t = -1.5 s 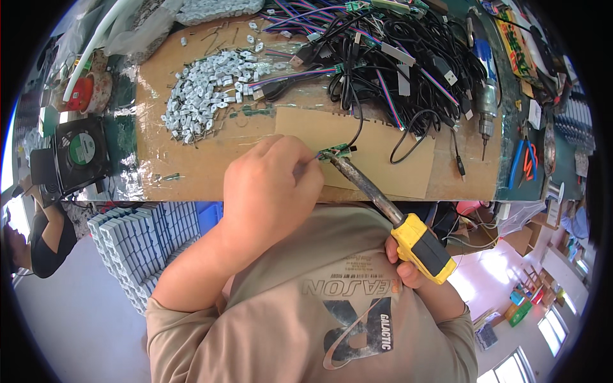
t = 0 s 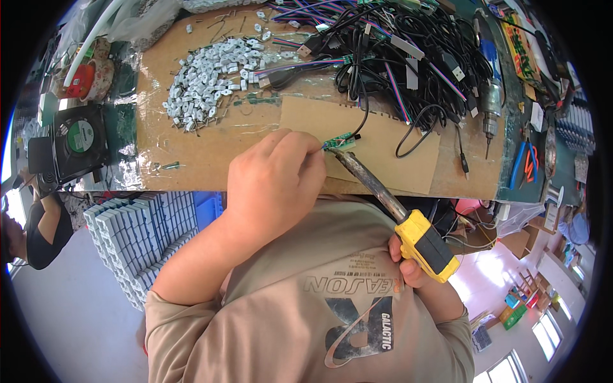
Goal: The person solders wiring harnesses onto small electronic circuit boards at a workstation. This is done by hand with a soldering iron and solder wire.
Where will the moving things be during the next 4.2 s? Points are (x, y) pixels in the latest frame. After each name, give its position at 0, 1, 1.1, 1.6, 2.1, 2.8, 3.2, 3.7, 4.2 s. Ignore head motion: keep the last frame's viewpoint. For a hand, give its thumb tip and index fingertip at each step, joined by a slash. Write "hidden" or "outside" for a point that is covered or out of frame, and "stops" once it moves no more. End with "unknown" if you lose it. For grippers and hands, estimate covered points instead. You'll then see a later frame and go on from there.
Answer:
yellow soldering gun: (413, 233) (435, 240) (442, 241) (445, 241) (425, 231) (392, 114) (388, 115) (383, 118) (381, 118)
green circuit board with black USB cable: (338, 142) (337, 145) (337, 145) (337, 145) (337, 145) (328, 139) stops
short multicolored ribbon wire: hidden (287, 136) (293, 141) (307, 134) (309, 147) hidden hidden hidden hidden
left hand: (313, 155)/(311, 152) (265, 138)/(258, 135) (268, 148)/(260, 143) (293, 145)/(292, 130) (287, 164)/(297, 147) (275, 166)/(292, 141) (279, 163)/(291, 139) (295, 179)/(304, 145) (296, 176)/(305, 145)
right hand: (394, 266)/(398, 254) (400, 273)/(402, 250) (420, 282)/(419, 239) (424, 278)/(418, 235) (408, 271)/(401, 242) (401, 194)/(350, 125) (400, 189)/(350, 124) (398, 204)/(352, 138) (404, 226)/(360, 147)

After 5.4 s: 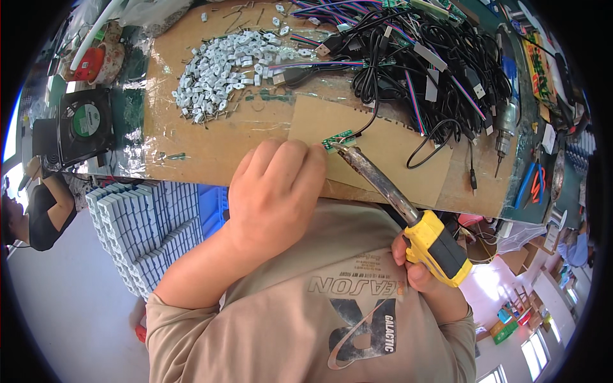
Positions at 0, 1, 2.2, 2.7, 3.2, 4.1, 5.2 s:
right hand: (405, 275)/(398, 252) (410, 271)/(404, 232) (405, 270)/(401, 236) (404, 268)/(398, 243) (410, 267)/(398, 254) (405, 270)/(398, 252) (405, 275)/(398, 240)

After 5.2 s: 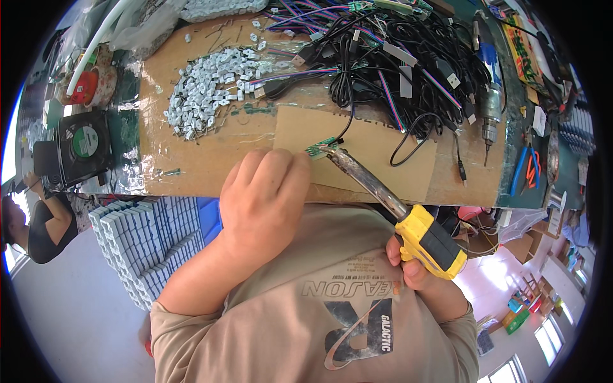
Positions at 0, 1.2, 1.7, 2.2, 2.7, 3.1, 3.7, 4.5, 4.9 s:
yellow soldering gun: (418, 227) (557, 205) (549, 185) stops
green circuit board with black USB cable: (322, 146) (324, 144) (321, 146) (329, 152) (348, 175) (344, 180) (346, 180) (341, 179) (243, 132)
short multicolored ribbon wire: hidden hidden hidden hidden (326, 180) (324, 182) (321, 185) (247, 170) (75, 143)
left hand: (289, 173)/(304, 157) (290, 167)/(305, 152) (291, 173)/(304, 158) (293, 175)/(304, 154) (305, 196)/(319, 188) (324, 196)/(326, 172) (333, 199)/(326, 176) (324, 198)/(320, 173) (216, 260)/(174, 72)
right hand: (402, 272)/(393, 238) (560, 211)/(549, 198) (552, 197)/(544, 189) (544, 226)/(546, 217) (368, 174)/(363, 148) (366, 176)/(357, 163) (369, 173)/(360, 163) (366, 178)/(357, 162) (457, 185)/(482, 107)

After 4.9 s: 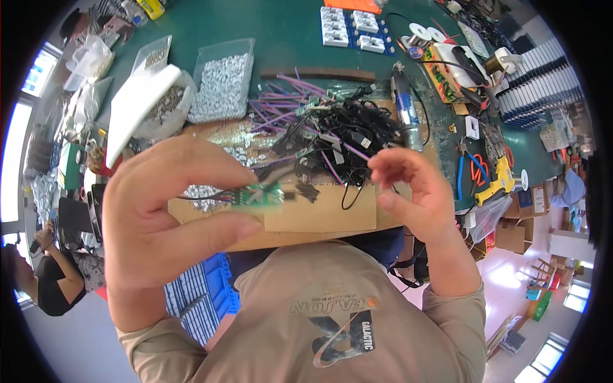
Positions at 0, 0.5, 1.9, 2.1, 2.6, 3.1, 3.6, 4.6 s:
green circuit board with black USB cable: (258, 196) (341, 101) hidden hidden hidden hidden hidden hidden
short multicolored ribbon wire: (206, 197) (303, 100) hidden hidden hidden hidden hidden hidden
bundle of black USB cables with colored wires: (337, 132) (348, 134) (362, 116) (383, 102) (403, 110) (407, 121) (391, 124) (389, 129)
green circuit board with black USB cable: hidden hidden hidden hidden (315, 112) (311, 113) (328, 88) hidden
green circuit board with black USB cable: hidden hidden hidden (282, 140) (282, 140) (282, 140) (282, 140) (291, 90)
left hand: (250, 235)/(243, 184) (311, 120)/(315, 84) (367, 149)/(349, 126) (389, 140)/(360, 107) (397, 80)/(350, 78) (276, 113)/(282, 106) (337, 63)/(345, 58) (259, 125)/(265, 121)
right hand: (373, 205)/(376, 153) (361, 113)/(355, 92) (360, 134)/(352, 95) (390, 126)/(363, 97) (429, 71)/(381, 66) (427, 92)/(385, 90) (416, 96)/(354, 84) (414, 102)/(370, 90)

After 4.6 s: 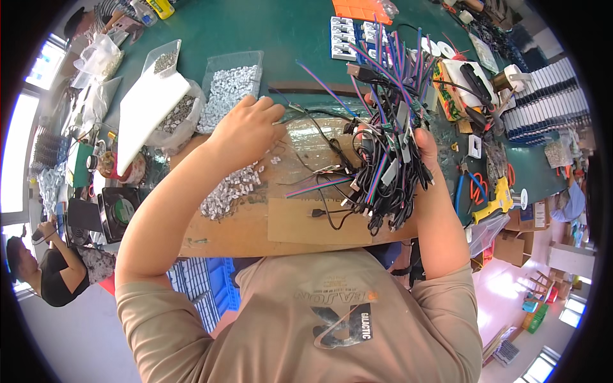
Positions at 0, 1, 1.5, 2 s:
bundle of black USB cables with colored wires: (391, 148) (412, 137) (433, 153) (469, 194)
green circuit board with black USB cable: (298, 109) (356, 113) hidden hidden
left hand: (265, 140)/(271, 137) (321, 104)/(329, 101) (425, 96)/(436, 101) (488, 112)/(503, 116)
right hand: (416, 131)/(375, 113) (440, 134)/(394, 100) (449, 157)/(407, 120) (497, 188)/(465, 142)

